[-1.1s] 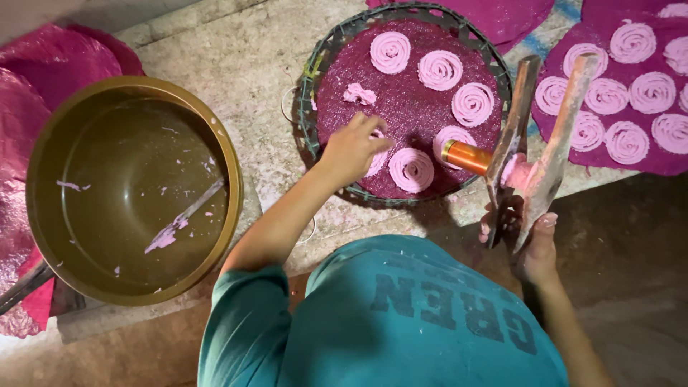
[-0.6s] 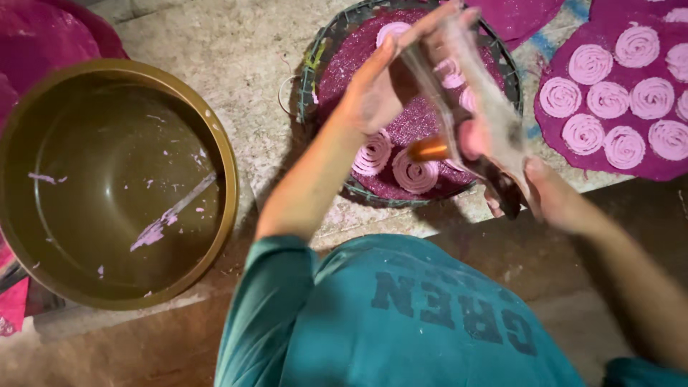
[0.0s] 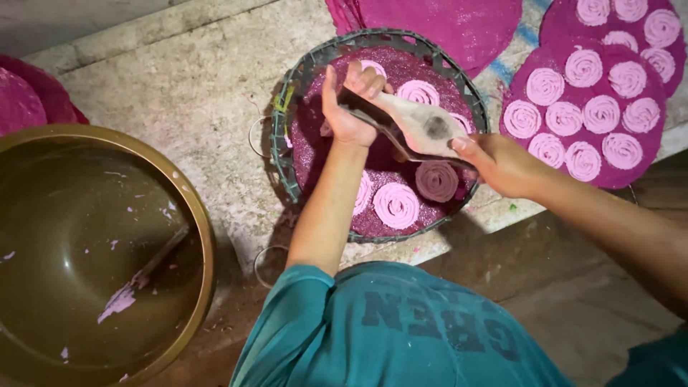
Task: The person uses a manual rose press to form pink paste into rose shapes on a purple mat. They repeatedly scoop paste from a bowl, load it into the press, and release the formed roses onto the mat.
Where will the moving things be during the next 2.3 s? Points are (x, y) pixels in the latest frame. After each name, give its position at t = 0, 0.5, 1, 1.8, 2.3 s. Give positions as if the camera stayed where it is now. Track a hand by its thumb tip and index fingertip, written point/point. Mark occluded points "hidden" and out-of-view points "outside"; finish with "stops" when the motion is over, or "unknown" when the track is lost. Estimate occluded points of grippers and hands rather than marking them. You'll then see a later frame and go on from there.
wooden hand press with copper nozzle: (419, 128) (440, 120) (451, 121) (427, 107) (456, 107)
left hand: (329, 66)/(352, 82) (337, 60)/(361, 77) (338, 56)/(366, 75) (324, 37)/(351, 57) (360, 47)/(382, 64)
right hand: (458, 139)/(464, 162) (479, 131)/(484, 155) (494, 130)/(494, 157) (466, 121)/(472, 146) (499, 120)/(510, 151)

